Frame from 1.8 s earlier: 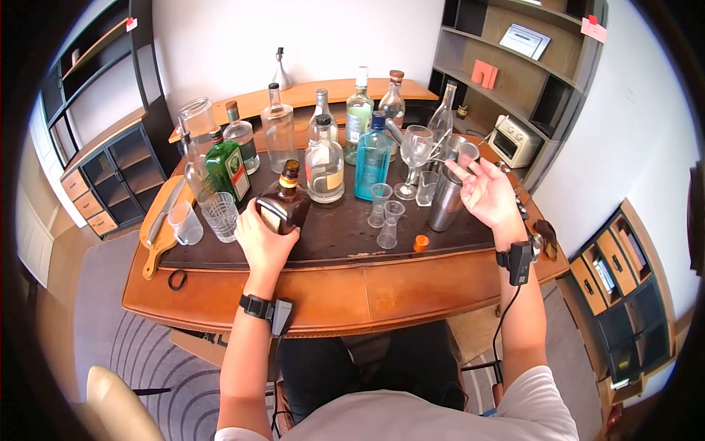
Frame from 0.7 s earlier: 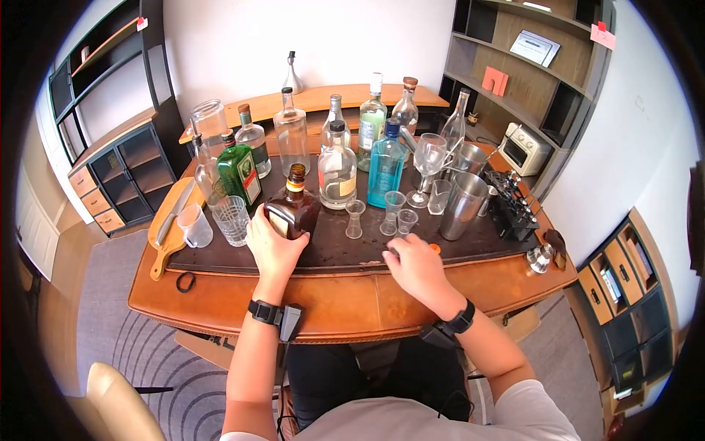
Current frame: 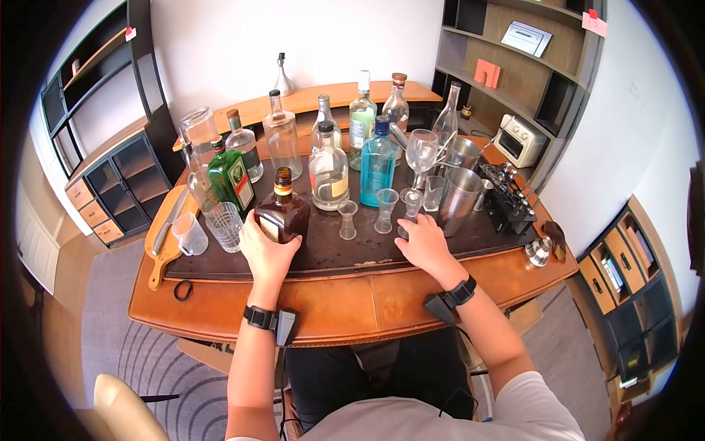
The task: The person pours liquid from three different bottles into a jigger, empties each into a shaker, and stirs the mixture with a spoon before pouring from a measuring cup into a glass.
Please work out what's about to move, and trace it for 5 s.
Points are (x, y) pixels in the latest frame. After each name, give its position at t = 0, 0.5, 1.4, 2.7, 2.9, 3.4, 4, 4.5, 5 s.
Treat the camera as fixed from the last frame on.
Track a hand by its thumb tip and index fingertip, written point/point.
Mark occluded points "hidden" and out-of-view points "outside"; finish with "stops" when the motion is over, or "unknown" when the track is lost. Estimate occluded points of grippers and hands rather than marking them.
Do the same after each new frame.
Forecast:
square brown liqueur bottle: (282, 212) (296, 214) (309, 220) (280, 202) (272, 184) (272, 178) stops
orange bottle cap: (421, 243) (415, 240) (317, 177) (267, 163) (262, 147) (261, 140) stops
blue gin bottle: (377, 169) (377, 169) (377, 169) (377, 169) (377, 169) (377, 169) (381, 166) (368, 127) (290, 200)
dark blue bottle cap: (382, 125) (382, 125) (382, 125) (382, 125) (382, 125) (382, 125) (378, 125) (353, 75) (271, 128)
left hand: (295, 238)/(251, 210) (306, 243)/(264, 211) (315, 249)/(280, 207) (299, 219)/(255, 198) (292, 198)/(250, 184) (286, 188)/(245, 180) (397, 168)/(361, 144) (379, 126)/(340, 97) (293, 192)/(252, 158)
right hand: (399, 241)/(401, 222) (413, 246)/(410, 234) (318, 189)/(322, 178) (405, 262)/(401, 245) (407, 260)/(402, 249) (414, 258)/(410, 250) (417, 256)/(413, 248) stops

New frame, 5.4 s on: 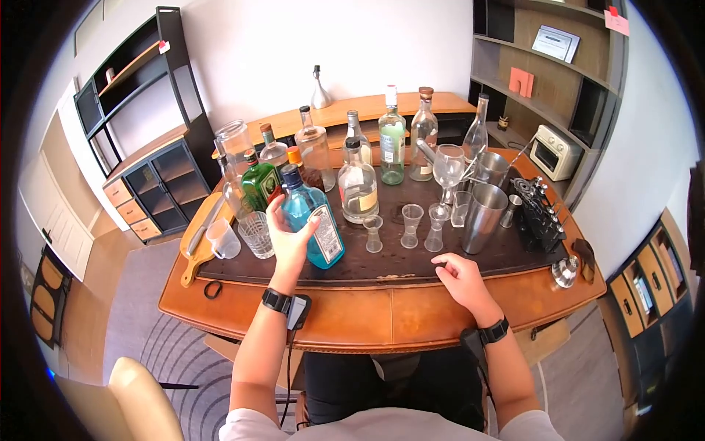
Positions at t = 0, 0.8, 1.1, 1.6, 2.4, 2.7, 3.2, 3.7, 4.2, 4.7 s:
clear plastic jigger: (436, 228) (436, 228) (436, 228) (436, 228) (436, 228) (436, 228) (435, 228) (384, 241) (385, 249) (385, 252)
dark blue bottle cap: (291, 175) hidden hidden hidden (424, 241) (462, 266) stops
left hand: (318, 219)/(285, 195) (335, 237)/(292, 205) (332, 238)/(293, 205) (334, 243)/(305, 202) (337, 248)/(309, 205) (336, 252)/(312, 209) (335, 252)/(314, 212) (330, 242)/(304, 208) (314, 235)/(307, 210) (307, 235)/(319, 215)
right hand: (438, 270)/(435, 262) (290, 184)/(308, 172) (288, 181)/(301, 176) (289, 185)/(295, 172) (423, 244)/(431, 230) (459, 270)/(468, 262) (423, 252)/(425, 228) (384, 260)/(371, 244) (389, 270)/(376, 255) (391, 271)/(377, 258)

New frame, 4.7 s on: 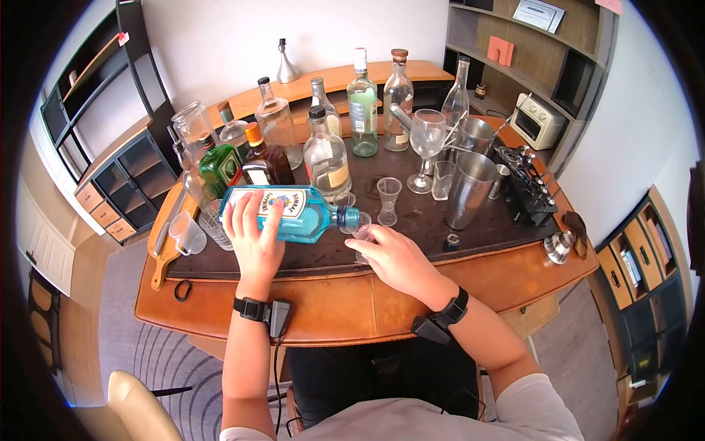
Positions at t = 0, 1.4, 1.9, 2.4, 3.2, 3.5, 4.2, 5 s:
clear plastic jigger: (360, 235) (362, 236) (367, 231) (378, 222) (461, 161) (487, 140) (367, 230) (361, 236)
blue gin bottle: (281, 214) (285, 214) (294, 207) (283, 200) (282, 200) (281, 199) (291, 203) (286, 211)
left hand: (271, 222)/(281, 199) (273, 223)/(281, 200) (287, 223)/(269, 192) (291, 227)/(256, 193) (291, 227)/(253, 194) (290, 228)/(253, 194) (297, 231)/(263, 193) (281, 222)/(275, 194)
right hand: (369, 256)/(352, 243) (368, 256)/(351, 245) (375, 251)/(357, 237) (383, 243)/(367, 228) (482, 158)/(467, 140) (506, 143)/(491, 138) (371, 236)/(355, 225) (368, 260)/(350, 250)

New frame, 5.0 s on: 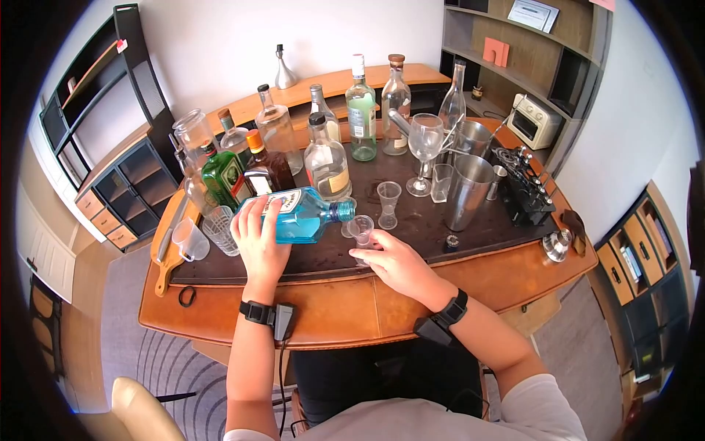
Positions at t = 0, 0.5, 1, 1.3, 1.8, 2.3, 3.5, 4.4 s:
clear plastic jigger: (362, 239) (363, 239) (363, 240) (362, 241) (362, 241) (362, 240) (363, 238) (436, 183)
left hand: (284, 227)/(278, 200) (275, 228)/(282, 203) (272, 227)/(284, 203) (269, 227)/(284, 204) (268, 226)/(285, 205) (268, 225)/(284, 205) (282, 229)/(284, 201) (301, 233)/(259, 201)
right hand: (370, 263)/(352, 253) (371, 262)/(356, 252) (371, 261)/(355, 253) (372, 261)/(354, 253) (373, 262)/(356, 254) (374, 262)/(355, 254) (372, 260)/(356, 253) (433, 204)/(422, 188)

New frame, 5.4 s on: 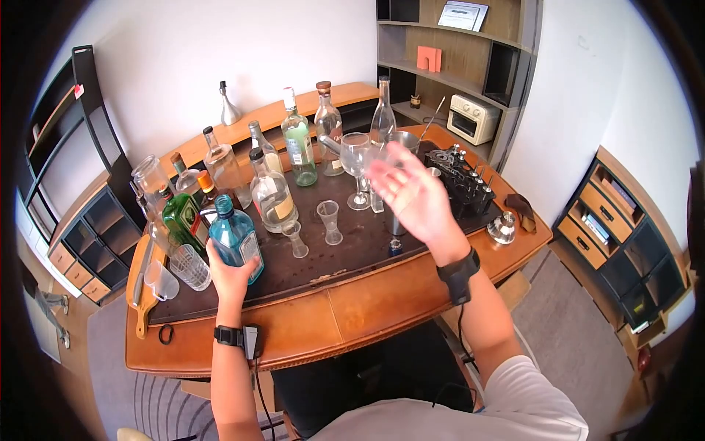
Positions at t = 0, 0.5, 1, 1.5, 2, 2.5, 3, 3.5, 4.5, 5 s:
clear plastic jigger: (382, 171) (358, 213) stops
blue gin bottle: (235, 240) (233, 241) (237, 242) (243, 243) (244, 241) (245, 241) (245, 243) (244, 246) (312, 168) (313, 177)
dark blue bottle cap: (394, 245) (386, 245) (377, 244) (368, 244) (205, 199) (208, 200) (209, 199) hidden hidden hidden
left hand: (254, 259)/(214, 235) (254, 258)/(213, 236) (256, 258)/(213, 237) (258, 258)/(218, 237) (257, 260)/(222, 236) (256, 260)/(223, 233) (256, 261)/(226, 232) (258, 260)/(223, 236) (229, 244)/(225, 237) (234, 245)/(230, 239)
right hand: (405, 163)/(388, 148) (351, 240)/(346, 215) (385, 255)/(381, 244) (368, 252)/(364, 241) (211, 198)/(195, 195) (196, 214)/(210, 197) (206, 213)/(219, 195) (202, 202)/(210, 197) (288, 122)/(297, 117) (289, 133)/(306, 131)

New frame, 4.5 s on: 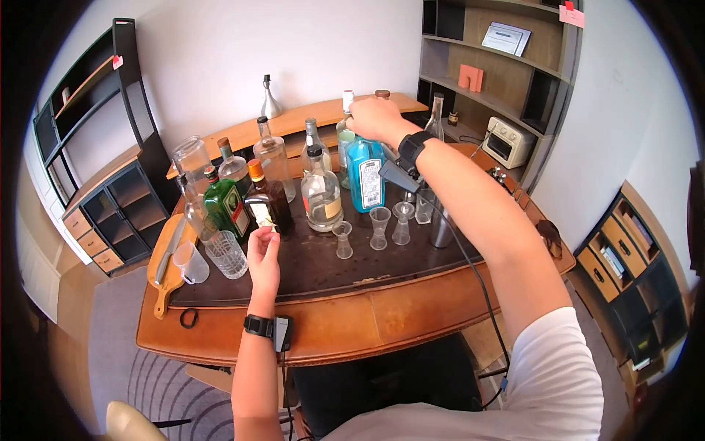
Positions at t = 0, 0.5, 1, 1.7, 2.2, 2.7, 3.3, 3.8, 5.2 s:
green Jägermeister bottle: (227, 206) (227, 206) (227, 206) (228, 208) (211, 172) (299, 241) (305, 238) stops
left hand: (276, 236)/(271, 229) (280, 238)/(276, 231) (285, 231)/(265, 223) (233, 200)/(205, 191) (210, 163)/(181, 145) (304, 236)/(276, 210) (316, 244)/(290, 217) (315, 244)/(288, 220) (311, 249)/(291, 218)
right hand: (352, 124)/(359, 121) (349, 135)/(365, 136) (391, 269)/(406, 271) (401, 263)/(415, 268) (402, 261)/(417, 265) (403, 261)/(416, 265) (375, 265)/(375, 252) (281, 189)/(291, 184) (282, 210)/(282, 197)

